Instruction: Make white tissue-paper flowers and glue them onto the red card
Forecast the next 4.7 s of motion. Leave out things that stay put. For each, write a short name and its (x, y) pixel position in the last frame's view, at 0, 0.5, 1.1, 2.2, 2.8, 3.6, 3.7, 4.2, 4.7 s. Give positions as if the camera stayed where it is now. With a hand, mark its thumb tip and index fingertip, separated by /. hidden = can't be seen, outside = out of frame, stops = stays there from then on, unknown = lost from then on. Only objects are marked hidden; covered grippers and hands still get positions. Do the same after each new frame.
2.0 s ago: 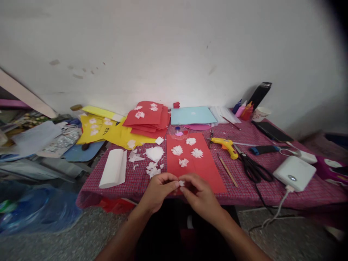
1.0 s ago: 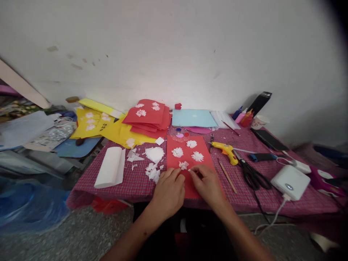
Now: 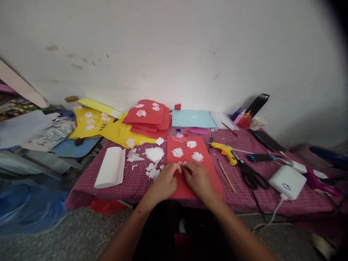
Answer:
left hand: (171, 180)/(181, 174) (170, 178)/(177, 174) (170, 178)/(175, 176) (173, 180)/(181, 176) (172, 180)/(181, 177) (175, 177)/(184, 175) (173, 178)/(181, 176) (159, 182)/(157, 183) (155, 180)/(158, 175)
right hand: (186, 168)/(182, 168) (185, 168)/(183, 167) (185, 172)/(182, 167) (197, 179)/(193, 178) (198, 182)/(194, 182) (199, 182)/(194, 182) (198, 182)/(194, 182) (198, 182)/(194, 182) (213, 176)/(208, 174)

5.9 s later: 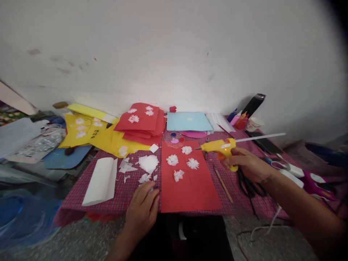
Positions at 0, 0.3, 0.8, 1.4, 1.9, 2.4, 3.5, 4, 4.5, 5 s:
yellow hot glue gun: (224, 148) (192, 149) (185, 149) (186, 146) (183, 149) (181, 153) hidden hidden (182, 156) (180, 157)
left hand: (155, 197)/(160, 191) (154, 194)/(159, 188) (154, 194)/(159, 188) (154, 193)/(159, 187) (156, 195)/(160, 188) (165, 202)/(166, 193) (165, 199)/(167, 193) (166, 202)/(167, 193) stops

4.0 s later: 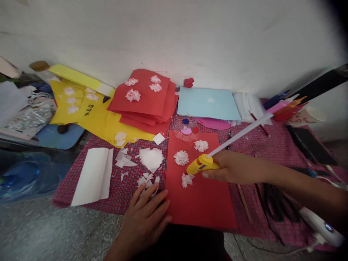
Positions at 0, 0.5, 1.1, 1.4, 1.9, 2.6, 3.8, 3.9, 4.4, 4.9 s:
yellow hot glue gun: hidden (197, 164) (195, 169) (193, 176) (233, 177) (246, 189) (247, 186) stops
left hand: (169, 214)/(171, 204) (169, 214)/(171, 204) (169, 215)/(171, 205) (168, 216)/(171, 206) (147, 207)/(152, 202) (155, 181)/(155, 187) (185, 169)/(186, 173) (184, 169)/(186, 173) (184, 171)/(185, 176) (182, 171)/(183, 177)

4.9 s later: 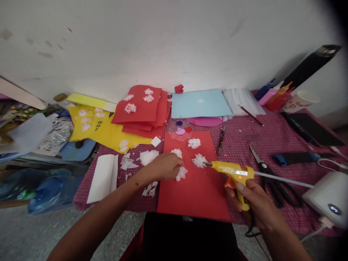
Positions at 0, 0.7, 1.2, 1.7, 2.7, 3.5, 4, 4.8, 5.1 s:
yellow hot glue gun: (235, 173) (222, 175) (222, 175) (228, 173) stops
white tissue scrap: (128, 163) (128, 163) (128, 163) (128, 163) hidden (128, 168) (132, 169) (130, 172) (130, 167)
left hand: (177, 167)/(180, 172) (167, 166)/(179, 162) (163, 178)/(172, 164) (125, 169)/(130, 163) (128, 163)/(134, 157) (130, 169)/(129, 162) (128, 171)/(124, 163) (127, 174)/(120, 156) (127, 173)/(123, 161)
right hand: (235, 183)/(231, 190) (220, 185)/(218, 191) (220, 184)/(218, 190) (223, 184)/(221, 188) stops

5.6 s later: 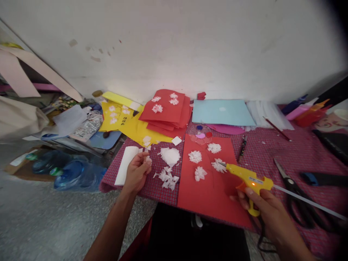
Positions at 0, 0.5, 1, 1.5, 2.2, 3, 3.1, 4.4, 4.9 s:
white tissue scrap: (148, 159) (147, 160) (148, 162) (148, 166) (147, 159) (148, 164) (148, 164) (133, 151) (145, 156)
left hand: (151, 161)/(148, 155) (151, 162)/(148, 150) (152, 162)/(149, 152) (148, 156)/(148, 153) (154, 166)/(150, 152) (150, 167)/(149, 153) (151, 166)/(150, 153) (135, 154)/(137, 146) (145, 159)/(150, 149)

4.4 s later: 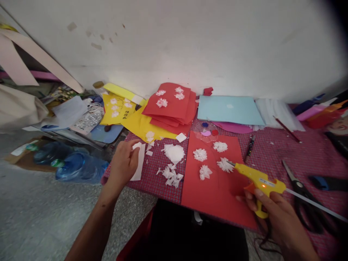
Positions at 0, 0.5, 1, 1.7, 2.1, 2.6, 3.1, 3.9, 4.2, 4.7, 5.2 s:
yellow hot glue gun: (261, 182) (261, 182) (262, 182) (263, 183) (265, 184) (262, 193) (265, 192) (267, 204) (265, 186) (214, 151) (210, 152)
white tissue scrap: (136, 146) (149, 152) (151, 154) stops
folded white tissue petal: hidden hidden hidden hidden hidden (174, 176) (181, 177) (189, 185) (190, 185) (196, 183) (195, 170)
left hand: (139, 150)/(142, 142) (150, 156)/(155, 145) (150, 153)/(151, 153) (156, 167)/(160, 161) (165, 176)/(171, 176) (174, 175)/(178, 173) (180, 180)/(179, 179) (188, 184)/(191, 186) (190, 186)/(194, 187) (193, 183)/(197, 187) (191, 171)/(190, 175)

